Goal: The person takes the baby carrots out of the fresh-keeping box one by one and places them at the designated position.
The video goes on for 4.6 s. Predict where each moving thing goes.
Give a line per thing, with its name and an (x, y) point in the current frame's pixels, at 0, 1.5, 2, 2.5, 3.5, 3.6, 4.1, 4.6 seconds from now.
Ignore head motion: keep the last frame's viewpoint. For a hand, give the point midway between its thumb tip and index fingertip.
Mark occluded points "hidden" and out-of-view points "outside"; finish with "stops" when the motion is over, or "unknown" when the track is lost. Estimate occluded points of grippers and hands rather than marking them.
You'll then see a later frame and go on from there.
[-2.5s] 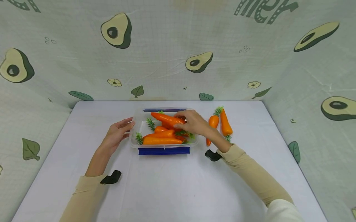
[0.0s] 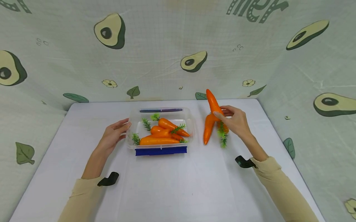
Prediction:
orange toy carrot with green leaves: (214, 105) (231, 116) (229, 118) stops
right hand: (219, 111) (238, 120) (237, 121) (234, 122) (237, 119) (237, 119) (228, 116) (213, 116)

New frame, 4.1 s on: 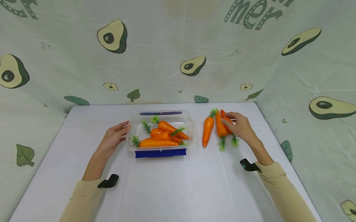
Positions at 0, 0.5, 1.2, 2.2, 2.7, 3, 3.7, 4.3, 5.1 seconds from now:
orange toy carrot with green leaves: (161, 136) (161, 136) (161, 136) (161, 136) (161, 136) (159, 136) (159, 135) (165, 135) (174, 118)
right hand: (226, 119) (212, 118) (188, 119) (163, 128) (159, 135) (159, 137) (160, 137) (170, 137) (180, 123)

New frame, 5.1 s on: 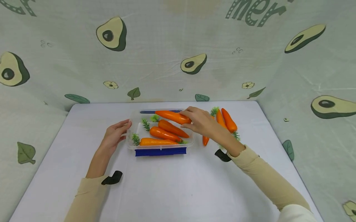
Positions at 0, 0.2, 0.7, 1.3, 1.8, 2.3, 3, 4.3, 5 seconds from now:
orange toy carrot with green leaves: (174, 117) (179, 112) (193, 107) (212, 107) (229, 109) (239, 113) (239, 123) hidden (238, 123)
right hand: (181, 122) (185, 118) (200, 114) (218, 115) (234, 117) (244, 120) (245, 127) (228, 118) (193, 117)

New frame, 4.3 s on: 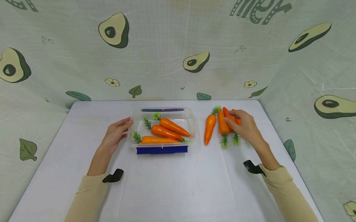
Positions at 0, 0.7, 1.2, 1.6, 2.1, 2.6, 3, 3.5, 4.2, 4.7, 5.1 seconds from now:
light orange toy carrot with green leaves: (159, 141) (159, 141) (159, 141) (159, 141) (158, 140) (164, 135) (170, 132) (194, 125) (215, 133) (215, 146) (212, 153)
right hand: (230, 117) (195, 116) (175, 122) (164, 132) (159, 141) (165, 136) (176, 129) (199, 128) (221, 136) (222, 149) (217, 156)

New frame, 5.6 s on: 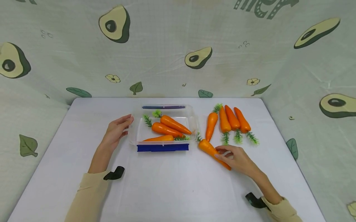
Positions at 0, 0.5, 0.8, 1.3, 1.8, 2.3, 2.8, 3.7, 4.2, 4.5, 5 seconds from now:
light orange toy carrot with green leaves: (161, 139) (161, 139) (161, 139) (161, 139) (161, 139) (161, 139) (161, 139) (162, 137) (167, 129) (173, 124) (186, 118)
right hand: (218, 155) (213, 139) (207, 131) (192, 125) (173, 131) (165, 138) (165, 141) (169, 138) (176, 132) (183, 129) (197, 125)

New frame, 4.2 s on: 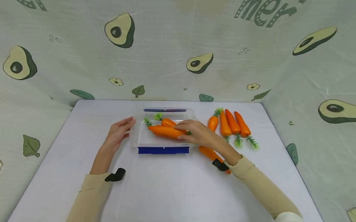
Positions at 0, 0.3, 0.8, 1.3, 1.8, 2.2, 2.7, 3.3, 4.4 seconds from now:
light orange toy carrot with green leaves: (168, 131) (174, 127) (187, 121) (205, 123) (220, 134) (227, 143) (229, 149) (226, 151) (222, 149)
right hand: (176, 135) (183, 132) (197, 128) (217, 132) (231, 143) (236, 152) (237, 157) (234, 159) (221, 134)

